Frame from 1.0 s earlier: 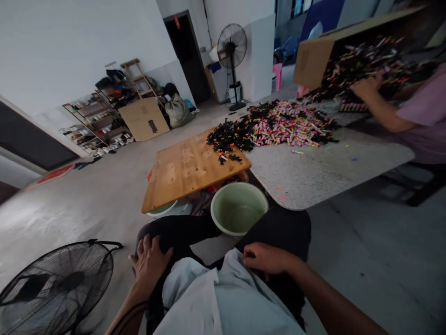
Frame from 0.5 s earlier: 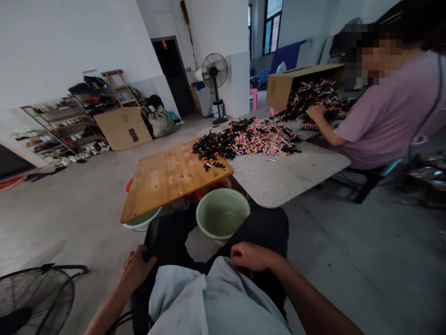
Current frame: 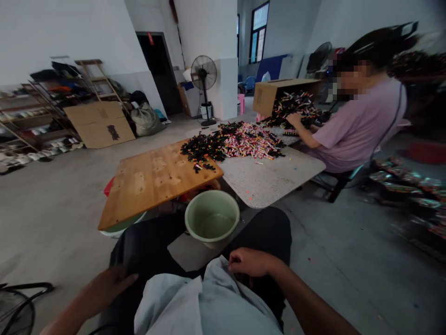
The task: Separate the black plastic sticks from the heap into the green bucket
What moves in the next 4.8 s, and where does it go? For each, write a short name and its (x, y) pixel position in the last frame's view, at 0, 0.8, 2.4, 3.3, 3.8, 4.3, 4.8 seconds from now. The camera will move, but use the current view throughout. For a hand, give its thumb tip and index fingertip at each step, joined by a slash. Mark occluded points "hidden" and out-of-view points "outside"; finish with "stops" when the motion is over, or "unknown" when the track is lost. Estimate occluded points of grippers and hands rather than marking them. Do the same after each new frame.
pink striped tube: (198, 167) (198, 167) (206, 174) (191, 167) (191, 168) stops
bunch of black plastic sticks: (197, 169) (197, 169) (195, 166) (188, 164) (188, 164) (187, 165) (192, 168)
right hand: (231, 272)/(231, 273) (226, 165)/(225, 168) (205, 176)/(206, 178) (193, 170)/(194, 172) (193, 171)/(195, 174) stops

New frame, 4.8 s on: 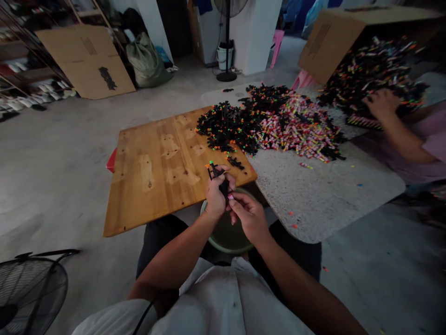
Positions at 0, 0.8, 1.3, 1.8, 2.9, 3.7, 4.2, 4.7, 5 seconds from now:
pink striped tube: (231, 197) (248, 212) hidden hidden hidden hidden hidden hidden hidden
bunch of black plastic sticks: (220, 180) (230, 221) stops
bunch of black plastic sticks: (236, 163) (239, 167) (228, 178) (223, 183) (246, 193) (244, 194) (241, 205) (225, 225) (225, 225)
pink striped tube: (307, 167) (307, 167) (308, 168) (308, 170) (257, 193) (254, 197) (254, 206) (267, 168) hidden
bunch of black plastic sticks: hidden hidden hidden hidden hidden hidden hidden (231, 151) (229, 164)
left hand: (222, 173)/(225, 169) (235, 171)/(243, 164) (229, 181)/(231, 179) (226, 185)/(226, 182) (249, 203)/(252, 195) (248, 203)/(249, 196) (249, 209)/(248, 201) (231, 156)/(234, 149) (229, 174)/(233, 170)
right hand: (229, 200)/(227, 198) (246, 213)/(244, 213) (298, 168)/(297, 168) (310, 176)/(304, 174) (257, 193)/(252, 193) (254, 196)/(252, 201) (251, 207)/(251, 212) (264, 172)/(259, 175) (262, 148)/(261, 144)

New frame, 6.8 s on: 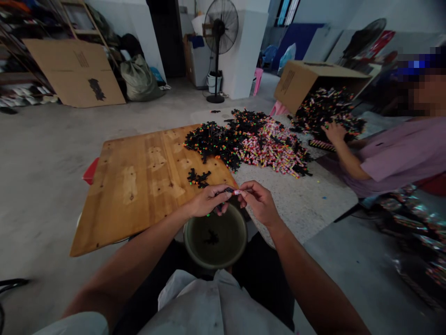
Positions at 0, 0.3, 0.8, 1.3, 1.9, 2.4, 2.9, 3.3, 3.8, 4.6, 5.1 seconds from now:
bunch of black plastic sticks: (226, 192) (225, 199) (217, 218) (223, 243) (223, 243) (223, 243) (223, 243) (223, 243) (223, 243) (223, 243) hidden
pink striped tube: (238, 193) (238, 197) (227, 215) (251, 162) hidden hidden hidden hidden hidden hidden hidden
bunch of black plastic sticks: (199, 178) (199, 178) (199, 178) (198, 176) (206, 185) (200, 174) (207, 178) (205, 177) (204, 177) (209, 218) (211, 235)
pink striped tube: hidden hidden hidden hidden hidden (237, 178) (219, 190) (217, 192) (216, 192) (227, 218) (236, 187)
bunch of black plastic sticks: hidden hidden hidden hidden hidden hidden (182, 190) (182, 190) (182, 190) (196, 182) (200, 185)
left hand: (232, 195)/(237, 198) (234, 201)/(230, 209) (220, 224)/(217, 226) (209, 194)/(214, 189) (210, 189)/(209, 189) (200, 167)/(198, 167) (204, 167)/(203, 170) (201, 167)/(200, 169) (199, 167)/(199, 169) (198, 176)/(195, 176) (205, 185)/(201, 184)
right hand: (240, 192)/(239, 192) (239, 195)/(238, 195) (231, 215)/(228, 214) (250, 165)/(249, 164) (248, 163)/(250, 163) (236, 174)/(237, 175) (218, 191)/(220, 189) (219, 191)/(217, 191) (218, 190)/(215, 194) (223, 217)/(227, 223) (236, 190)/(238, 195)

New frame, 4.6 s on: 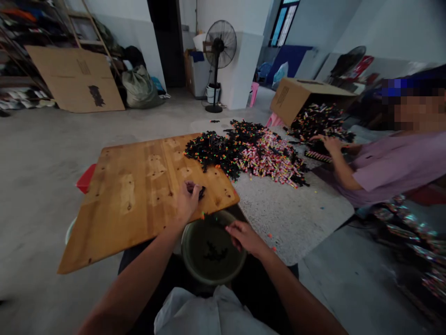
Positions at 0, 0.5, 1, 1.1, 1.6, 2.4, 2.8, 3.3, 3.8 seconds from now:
bunch of black plastic sticks: (209, 231) (211, 246) (211, 246) (211, 246) (211, 246) hidden hidden hidden hidden
pink striped tube: (229, 229) (237, 196) hidden hidden hidden hidden hidden hidden hidden
bunch of black plastic sticks: hidden hidden hidden hidden (210, 196) (227, 203) (225, 205) (224, 208) (221, 210)
pink striped tube: hidden hidden hidden hidden (229, 196) (240, 199) (239, 203) (237, 209) (236, 212)
left hand: (199, 185)/(196, 185) (205, 194)/(201, 193) (204, 190)/(200, 191) (204, 190)/(201, 191) (224, 198)/(222, 189) (235, 210)/(227, 208) (233, 211)/(226, 212) (235, 214)/(232, 214) (229, 215)/(231, 210)
right hand: (224, 228)/(228, 234) (236, 199)/(238, 205) (250, 179)/(253, 178) (250, 183)/(251, 182) (228, 199)/(228, 199) (239, 202)/(234, 196) (238, 207)/(232, 201) (237, 212)/(232, 206) (235, 216)/(231, 211)

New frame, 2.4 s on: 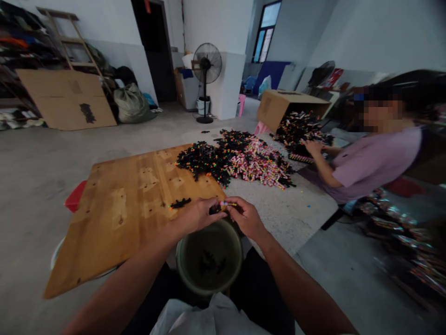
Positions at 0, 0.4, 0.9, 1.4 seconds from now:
pink striped tube: (226, 205) (226, 209) (224, 214) (224, 217)
right hand: (226, 207)/(221, 202) (225, 212)/(220, 207) (225, 217)/(220, 212) (223, 221)/(219, 217)

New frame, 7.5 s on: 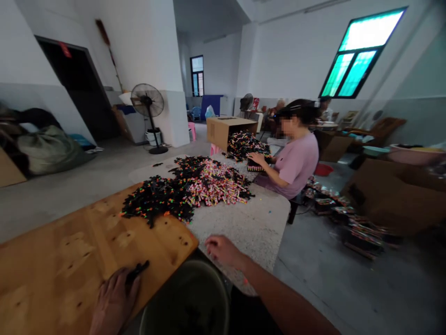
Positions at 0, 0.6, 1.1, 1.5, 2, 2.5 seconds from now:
bunch of black plastic sticks: (137, 272) (132, 277) (126, 279) stops
bunch of black plastic sticks: hidden hidden hidden (186, 211) (184, 256) (175, 270)
pink striped tube: hidden hidden (211, 212) (229, 241) (207, 246) (189, 262)
left hand: (137, 278)/(132, 271) (138, 280)/(131, 279) (183, 217)/(181, 217) (189, 213)/(185, 214) (191, 248)/(190, 242) (185, 270)/(192, 264)
right hand: (210, 247)/(203, 247) (209, 198)/(213, 193) (214, 215)/(214, 214) (230, 244)/(226, 243) (209, 243)/(207, 244) (190, 262)/(190, 260)

